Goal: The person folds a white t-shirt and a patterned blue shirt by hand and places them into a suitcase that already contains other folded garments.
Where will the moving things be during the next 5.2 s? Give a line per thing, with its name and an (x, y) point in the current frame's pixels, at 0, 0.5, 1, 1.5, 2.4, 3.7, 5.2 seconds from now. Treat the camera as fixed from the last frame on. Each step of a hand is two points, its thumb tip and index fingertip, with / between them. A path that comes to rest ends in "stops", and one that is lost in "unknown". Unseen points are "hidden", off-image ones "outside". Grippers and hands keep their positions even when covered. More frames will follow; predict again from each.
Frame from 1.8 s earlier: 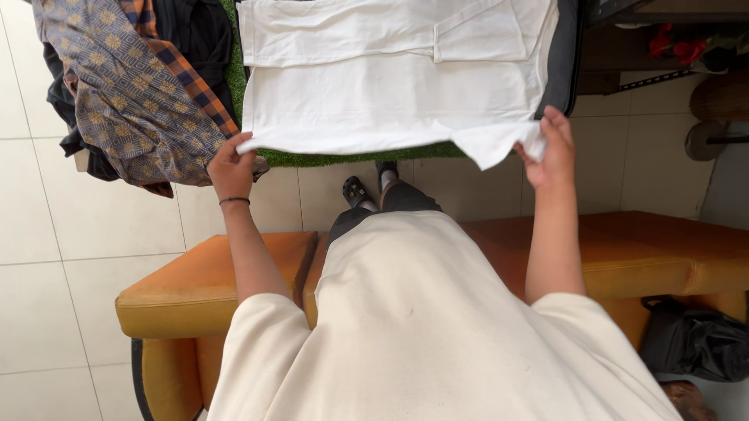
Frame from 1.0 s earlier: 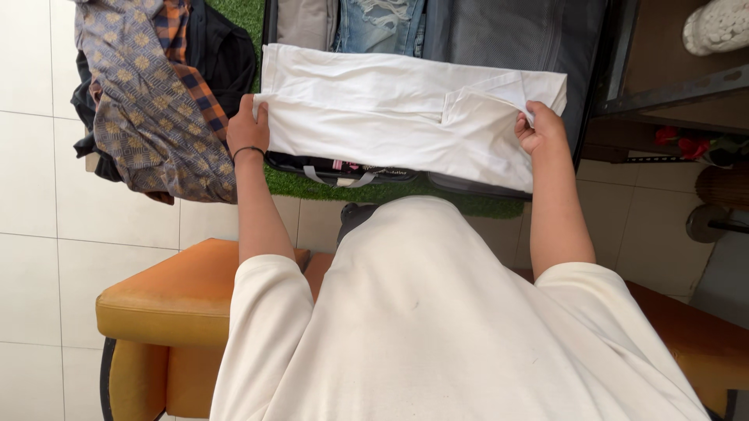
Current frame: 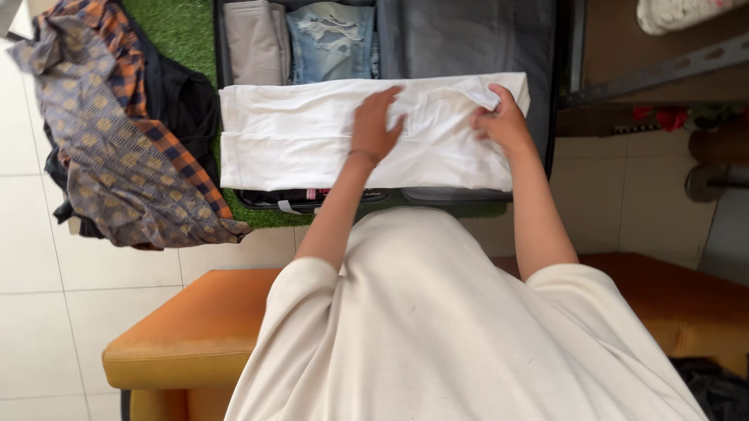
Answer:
left hand: (400, 119)/(396, 91) (439, 110)/(432, 94) (432, 94)/(425, 92) (430, 118)/(431, 106) (413, 167)/(424, 161) (331, 144)/(309, 119) (222, 114)/(217, 93)
right hand: (473, 119)/(487, 88) (494, 93)/(487, 89) (497, 102)/(491, 96) (499, 117)/(493, 116) (486, 191)/(483, 183) (431, 171)/(441, 142) (219, 187)/(220, 150)

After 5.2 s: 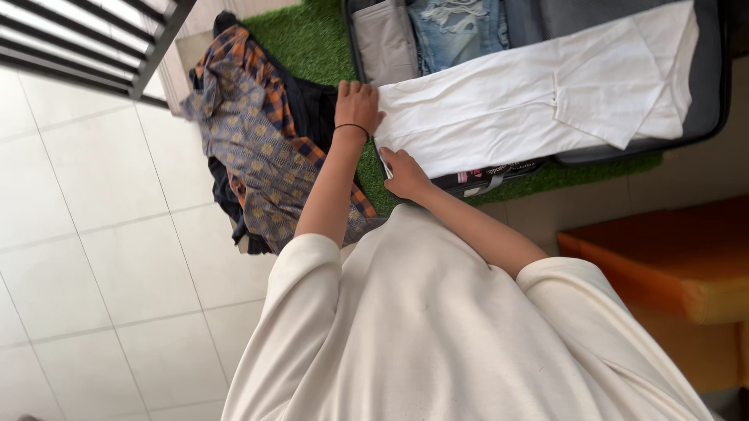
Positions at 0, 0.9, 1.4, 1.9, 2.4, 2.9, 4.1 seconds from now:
white t-shirt: (538, 99) (547, 95) (573, 83) (560, 62) (574, 64) (569, 63) (567, 67)
left hand: (380, 112)/(374, 92) (427, 80)/(421, 62) (491, 54)/(490, 35) (528, 27)/(518, 12) (521, 36)/(523, 30) (524, 37)/(512, 30) (519, 52)/(506, 55)
right hand: (387, 182)/(382, 147) (429, 157)/(418, 146) (498, 137)/(485, 127) (534, 115)/(529, 91) (534, 119)/(544, 116) (534, 123)/(545, 124) (540, 122)/(548, 124)

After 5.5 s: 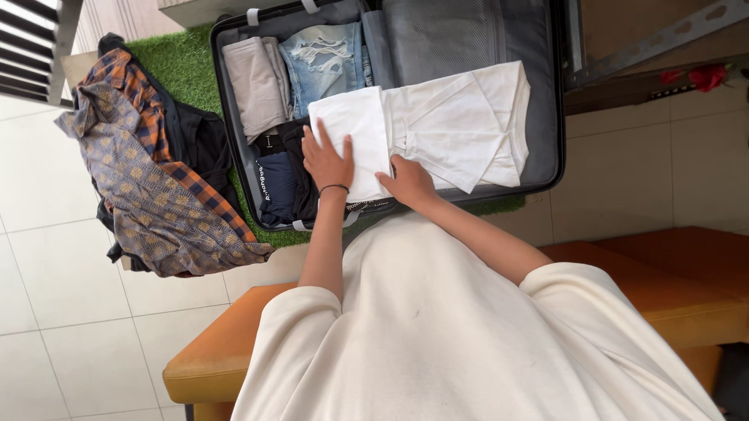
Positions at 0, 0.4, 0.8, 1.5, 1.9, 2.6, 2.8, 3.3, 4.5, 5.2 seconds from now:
white t-shirt: (418, 132) (415, 133) (417, 126) (418, 124) (423, 124) (430, 121) (409, 122) (377, 133) (384, 138) (485, 128)
left hand: (349, 138)/(318, 120) (374, 115)/(377, 84) (384, 90)/(387, 83) (409, 99)/(391, 70) (533, 93)/(511, 69) (514, 69)/(502, 71) (451, 61)/(453, 62) (333, 97)/(336, 91) (347, 158)/(344, 143) (444, 117)/(426, 81)
right hand: (378, 175)/(395, 172) (382, 174)/(395, 172) (388, 169)/(400, 164) (495, 164)/(530, 158) (484, 156)/(523, 161) (499, 151)/(518, 150) (455, 159)/(469, 149) (362, 179)/(353, 159) (402, 117)/(410, 99) (526, 131)/(543, 116)

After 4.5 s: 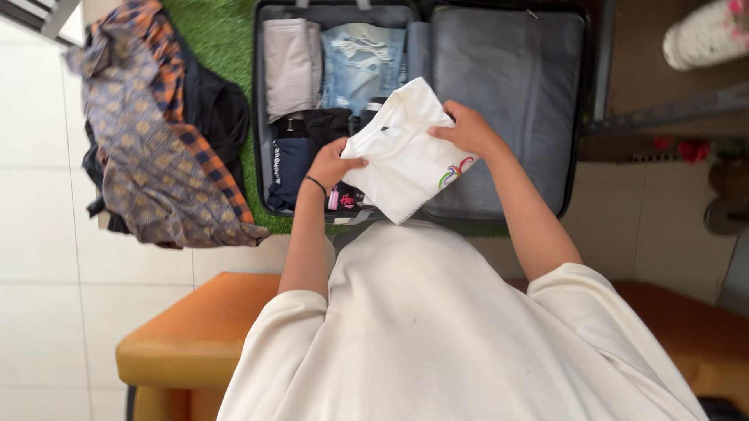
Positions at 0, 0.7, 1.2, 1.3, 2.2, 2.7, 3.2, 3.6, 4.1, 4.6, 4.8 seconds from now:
white t-shirt: (406, 150) (502, 158) (497, 156) (496, 156) (502, 152) (526, 141) (478, 132) (457, 153) stops
left hand: (367, 163)/(365, 147) (466, 141)/(457, 104) (477, 156)/(470, 115) (477, 150)/(463, 106) (475, 163)/(458, 118) (474, 150)/(469, 135) (468, 127)/(477, 118) (399, 178)/(397, 140) (395, 186)/(424, 168) (395, 181)/(419, 169) (396, 179)/(418, 169)
right hand: (429, 134)/(438, 118) (537, 168)/(554, 158) (504, 159)/(521, 134) (517, 160)/(537, 137) (530, 169)/(556, 164) (559, 154)/(574, 141) (467, 188)/(464, 157) (439, 207)/(435, 185) (437, 187)/(441, 155) (423, 145)/(430, 113) (436, 141)/(444, 109)

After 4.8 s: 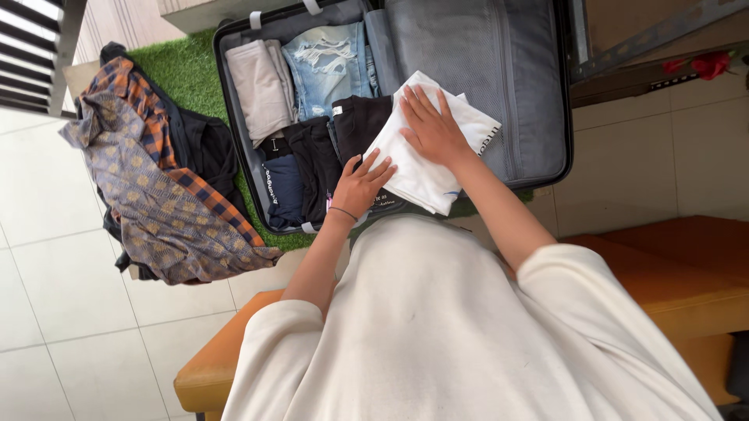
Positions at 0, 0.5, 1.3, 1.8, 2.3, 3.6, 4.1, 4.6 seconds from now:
white t-shirt: (429, 144) (433, 141) (443, 122) (445, 118) (441, 118) (443, 114) (452, 147) (416, 141)
left hand: (375, 180)/(394, 166) (366, 163)/(402, 143) (404, 100)/(392, 100) (406, 90)/(398, 81) (400, 84)/(399, 77) (463, 121)/(463, 89) (449, 143)/(434, 108) (415, 173)/(409, 155)
right hand: (404, 134)/(405, 100) (461, 183)/(441, 168) (481, 139)/(478, 133) (481, 127)/(502, 117) (476, 124)/(488, 126) (468, 127)/(477, 100) (460, 154)/(469, 140) (421, 166)/(425, 127)

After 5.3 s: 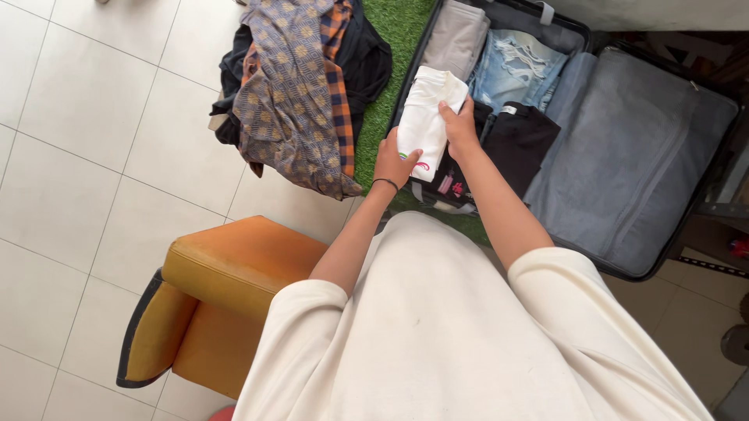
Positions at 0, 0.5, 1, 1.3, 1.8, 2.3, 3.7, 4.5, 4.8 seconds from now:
patterned blue shirt: (290, 94) (290, 94) (290, 94) (290, 94) (290, 94) (290, 94) (301, 49) (328, 59) (363, 90)
left hand: (422, 155)/(398, 129) (419, 165)/(413, 137) (423, 178)/(414, 141) (426, 176)/(417, 141) (428, 175)/(418, 142) (416, 196)/(414, 162) (330, 59)/(322, 57) (395, 133)/(388, 135) (431, 200)/(425, 202)
right hand: (442, 103)/(457, 91) (427, 113)/(451, 83) (401, 115)/(409, 90) (402, 111)/(410, 86) (403, 109)/(411, 83) (400, 128)/(408, 100) (431, 151)/(431, 124) (444, 85)/(430, 89) (431, 62)/(428, 49)

